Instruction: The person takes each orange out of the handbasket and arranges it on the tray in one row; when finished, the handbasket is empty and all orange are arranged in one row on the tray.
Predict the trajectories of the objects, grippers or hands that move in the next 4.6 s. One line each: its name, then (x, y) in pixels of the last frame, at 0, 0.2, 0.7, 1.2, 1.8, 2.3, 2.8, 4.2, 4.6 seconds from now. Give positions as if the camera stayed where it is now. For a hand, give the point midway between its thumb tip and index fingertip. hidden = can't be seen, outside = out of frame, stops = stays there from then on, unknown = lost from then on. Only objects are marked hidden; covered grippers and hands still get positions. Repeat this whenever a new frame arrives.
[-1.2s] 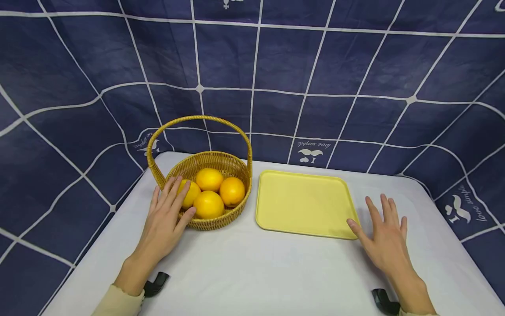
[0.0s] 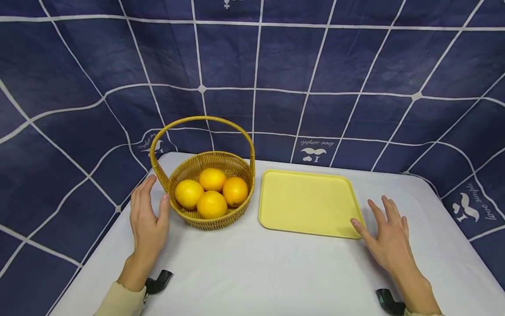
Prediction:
orange: (211, 205) (211, 205) (211, 205) (211, 205) (211, 205) (211, 205) (211, 205) (207, 194) (235, 188)
left hand: (154, 187) (154, 185) (160, 186) (164, 185) stops
right hand: (363, 213) (362, 215) (362, 216) (362, 216) (346, 208) (297, 195) (244, 188) (198, 192) (227, 183)

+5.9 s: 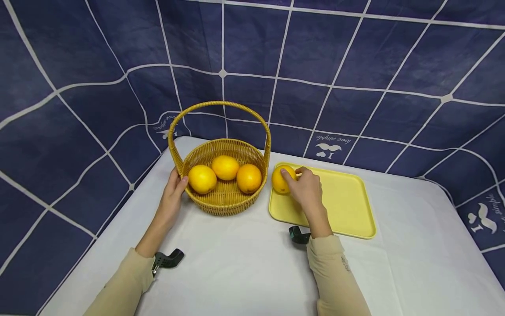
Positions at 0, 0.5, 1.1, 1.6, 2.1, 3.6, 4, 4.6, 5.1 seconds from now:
orange: (249, 178) (249, 178) (249, 178) (247, 178) (243, 179) (300, 167) (307, 172) (308, 182) (309, 185)
right hand: (288, 173) (283, 169) (260, 170) (243, 171) (237, 179) (295, 163) (304, 168) (306, 178) (305, 168)

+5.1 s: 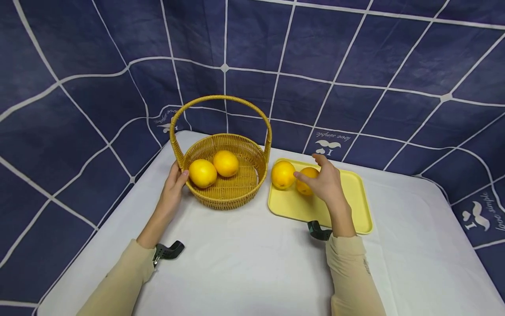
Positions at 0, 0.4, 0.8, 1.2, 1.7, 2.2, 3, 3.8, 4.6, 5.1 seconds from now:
orange: (203, 173) (203, 173) (203, 173) (203, 173) (203, 173) (202, 173) (201, 176) (209, 178) (274, 179) (319, 167)
right hand: (304, 164) (294, 159) (269, 167) (246, 175) (214, 171) (198, 172) (193, 180) (201, 178) (268, 179) (318, 164)

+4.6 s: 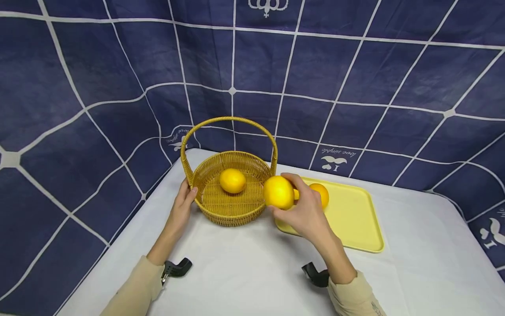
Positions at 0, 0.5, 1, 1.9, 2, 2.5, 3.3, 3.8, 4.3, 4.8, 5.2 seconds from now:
orange: (279, 193) (323, 181) (342, 184) (341, 200) stops
right hand: (273, 193) (322, 179) (341, 181) (339, 196) (339, 196) (337, 183) (303, 184) (281, 192) (249, 180) (232, 178) (223, 180)

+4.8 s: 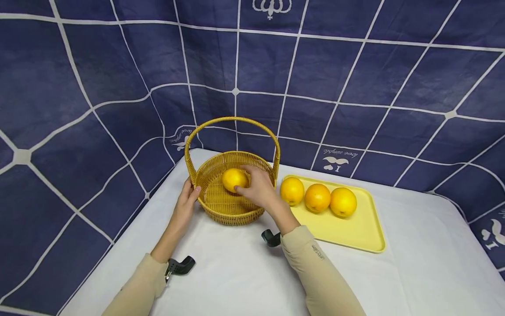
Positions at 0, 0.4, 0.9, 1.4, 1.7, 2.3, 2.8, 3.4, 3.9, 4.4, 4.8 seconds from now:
orange: (234, 180) (232, 180) (230, 181) (232, 180) (234, 182) (246, 182) (269, 184) (311, 189) (351, 190) (373, 196) (371, 204)
right hand: (234, 177) (225, 179) (222, 181) (225, 180) (228, 182) (240, 181) (264, 184) (310, 185) (352, 187) (376, 192) (373, 201)

